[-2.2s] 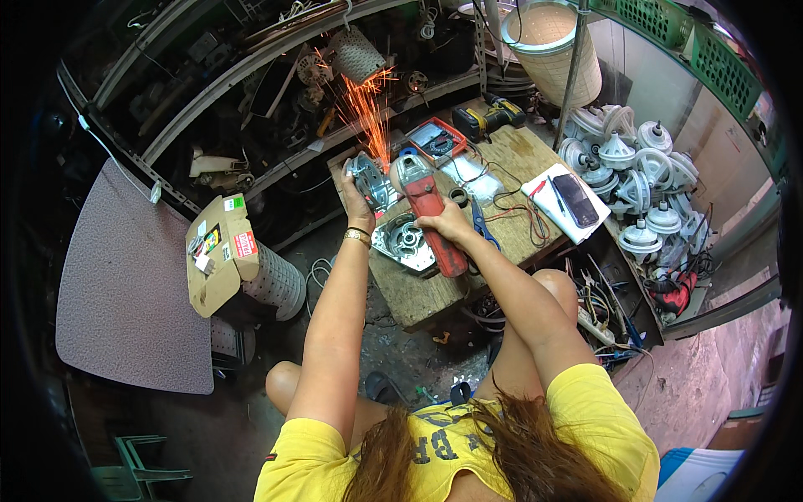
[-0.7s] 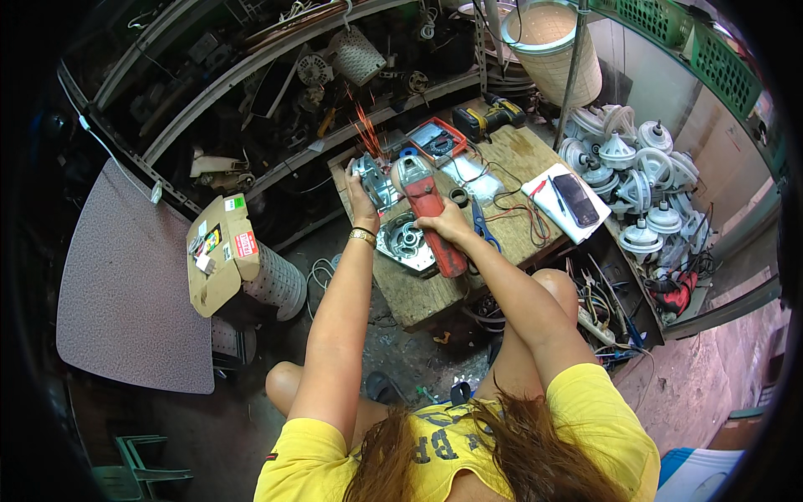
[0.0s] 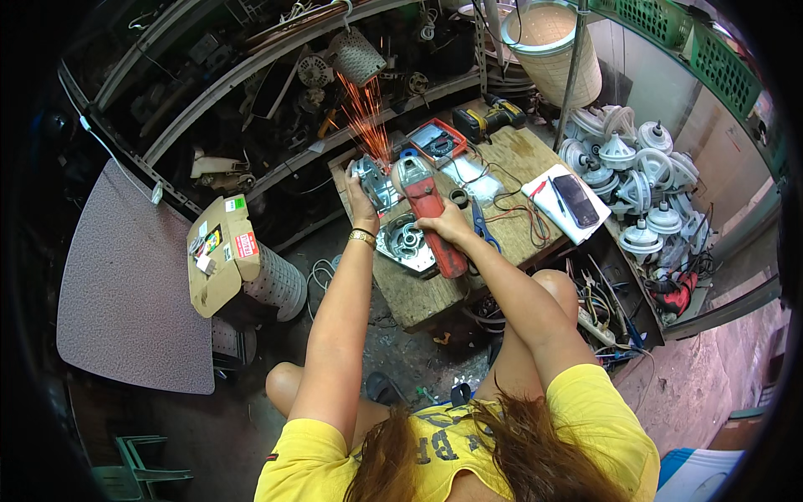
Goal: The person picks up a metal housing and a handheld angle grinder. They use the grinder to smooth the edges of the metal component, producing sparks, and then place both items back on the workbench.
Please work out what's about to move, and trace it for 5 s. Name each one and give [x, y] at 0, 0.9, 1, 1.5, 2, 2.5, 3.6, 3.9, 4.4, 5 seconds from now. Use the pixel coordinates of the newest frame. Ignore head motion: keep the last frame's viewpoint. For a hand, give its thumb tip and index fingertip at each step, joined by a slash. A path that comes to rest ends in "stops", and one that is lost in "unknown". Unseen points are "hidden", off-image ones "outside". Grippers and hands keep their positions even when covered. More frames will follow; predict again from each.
round silver metal housing: [374, 183] [371, 182] [371, 182] [372, 182] [347, 200] [347, 202] [369, 171] [364, 167] [362, 177] [375, 178]
red angle grinder: [429, 210] [431, 209] [430, 209] [431, 209] [446, 200] [447, 200] [442, 205] [444, 204] [433, 212] [429, 211]
left hand: [350, 172]/[360, 159] [347, 172]/[361, 160] [346, 171]/[359, 160] [346, 171]/[361, 159] [320, 204]/[341, 183] [319, 206]/[343, 185] [372, 178]/[365, 152] [357, 173]/[356, 150] [344, 163]/[357, 163] [356, 167]/[366, 157]
right hand: [416, 224]/[431, 204] [420, 224]/[434, 202] [419, 224]/[433, 202] [419, 225]/[434, 203] [430, 208]/[445, 190] [431, 208]/[444, 188] [424, 218]/[443, 199] [428, 214]/[448, 195] [418, 224]/[432, 205] [416, 223]/[430, 206]

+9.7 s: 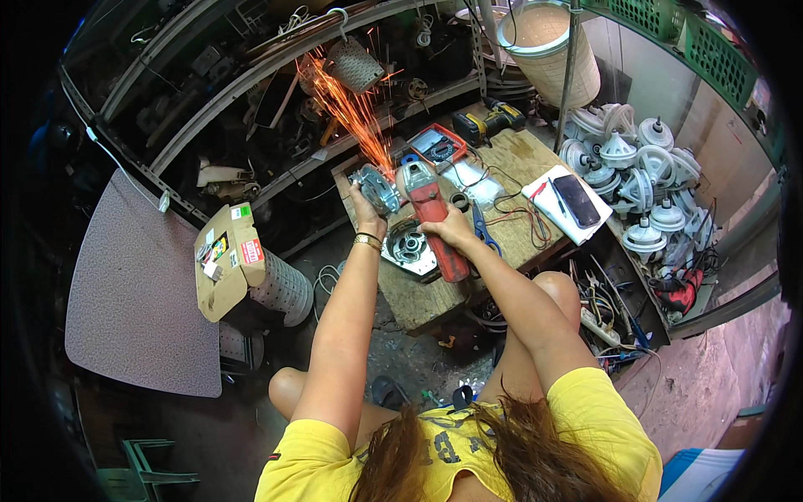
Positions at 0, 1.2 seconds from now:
round silver metal housing: [375, 190] [359, 194]
left hand: [353, 178]/[376, 169] [331, 191]/[357, 175]

